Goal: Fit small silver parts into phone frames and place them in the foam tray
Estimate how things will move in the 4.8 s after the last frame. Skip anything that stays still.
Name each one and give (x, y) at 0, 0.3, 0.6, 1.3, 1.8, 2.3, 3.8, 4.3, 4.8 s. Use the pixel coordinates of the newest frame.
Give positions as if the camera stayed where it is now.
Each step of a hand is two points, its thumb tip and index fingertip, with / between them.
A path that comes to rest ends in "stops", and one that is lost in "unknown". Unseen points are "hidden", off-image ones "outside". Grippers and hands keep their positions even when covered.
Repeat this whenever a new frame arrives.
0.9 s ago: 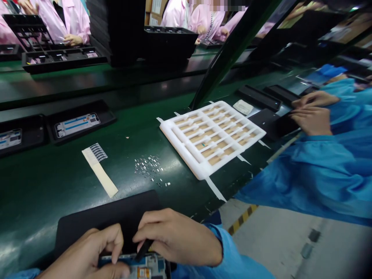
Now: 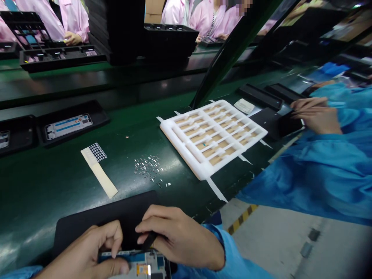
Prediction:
phone frame with blue strips and yellow tab: (138, 266) (135, 263) (137, 265) (138, 267) (137, 266) (138, 266) (135, 261) stops
black tweezers: (149, 241) (151, 250) (149, 247) (141, 253) (146, 252) (150, 247) (169, 250) (164, 257) (166, 249)
left hand: (128, 262)/(114, 258) (130, 259)/(117, 257) (130, 261)/(113, 259) (130, 261)/(114, 258) (130, 261)/(115, 261) (129, 263)/(113, 260) (134, 251)/(121, 250) (132, 247)/(122, 247) (133, 243)/(123, 245)
right hand: (149, 230)/(133, 234) (149, 249)/(132, 249) (154, 236)/(132, 243) (145, 233)/(131, 244) (149, 239)/(132, 251) (152, 237)/(132, 247) (145, 253)/(138, 241) (140, 250)/(134, 244) (143, 245)/(137, 243)

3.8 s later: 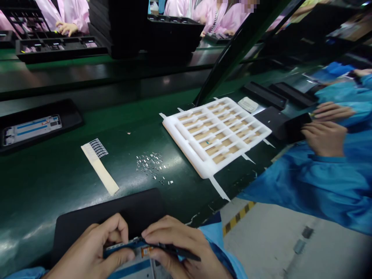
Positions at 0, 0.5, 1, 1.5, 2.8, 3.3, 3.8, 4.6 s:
phone frame with blue strips and yellow tab: (137, 260) (136, 260) (136, 258) (137, 257) (127, 262) (138, 260) stops
black tweezers: (174, 250) (168, 256) (170, 248) (175, 244) hidden (175, 237) (172, 241) (166, 236)
left hand: (135, 249)/(122, 248) (134, 245)/(123, 245) (135, 241)/(124, 243) (134, 243)/(123, 244) (132, 249)/(125, 247) (133, 248)/(123, 247) stops
right hand: (149, 253)/(142, 241) (143, 249)/(136, 243) (146, 244)/(140, 242) (147, 243)/(140, 243) unknown

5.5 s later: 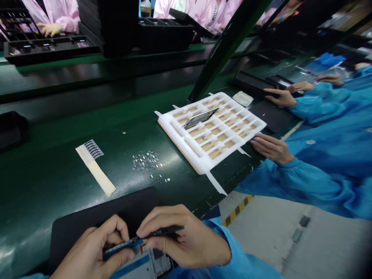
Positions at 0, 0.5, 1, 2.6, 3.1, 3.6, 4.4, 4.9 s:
phone frame with blue strips and yellow tab: (137, 260) (133, 259) (132, 250) (138, 264) (139, 269) (141, 274) hidden hidden
black tweezers: (162, 232) hidden hidden (138, 233) (144, 234) (148, 234) (166, 214) (189, 228)
left hand: (136, 248)/(124, 247) (134, 246)/(126, 245) (134, 243)/(126, 243) (131, 260)/(133, 248) unknown
right hand: (144, 246)/(135, 237) (144, 262)/(132, 252) (148, 268)/(136, 254) (128, 249)/(133, 245) (131, 254)/(139, 255) (134, 257)/(141, 258) (156, 208)/(149, 213) (172, 209)/(162, 206)

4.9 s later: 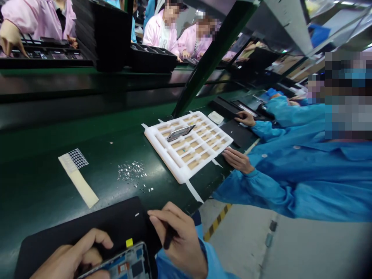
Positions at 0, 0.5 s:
black tweezers: (168, 235) (154, 263)
right hand: (155, 218)/(145, 215) (135, 259)/(126, 242)

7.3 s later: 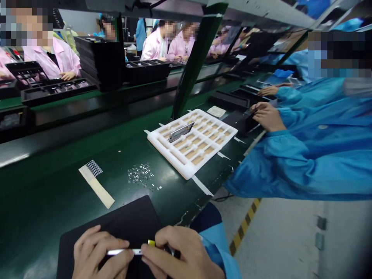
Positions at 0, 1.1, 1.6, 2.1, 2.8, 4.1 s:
phone frame with blue strips and yellow tab: (128, 253) (136, 251) (137, 250) (134, 249) (120, 245) (121, 248)
black tweezers: (173, 253) (183, 268) (183, 270) (174, 259) outside hidden
right hand: (151, 247)/(145, 247) (159, 251)/(152, 245) (159, 248)/(152, 243) (149, 246)/(145, 243) (142, 249)/(134, 257) (137, 263)/(130, 253)

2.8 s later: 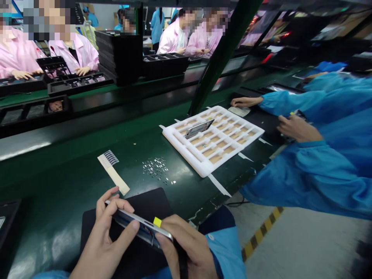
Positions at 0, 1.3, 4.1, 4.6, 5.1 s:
phone frame with blue strips and yellow tab: (138, 226) (139, 229) (149, 244) (150, 242) (143, 234)
black tweezers: (183, 262) hidden (180, 231) (177, 225) (193, 206)
left hand: (132, 217)/(130, 212) (139, 224)/(139, 228) unknown
right hand: (159, 232)/(152, 237) (155, 243)/(147, 234) (157, 227)/(146, 230) (156, 225)/(148, 218) (176, 202)/(168, 200)

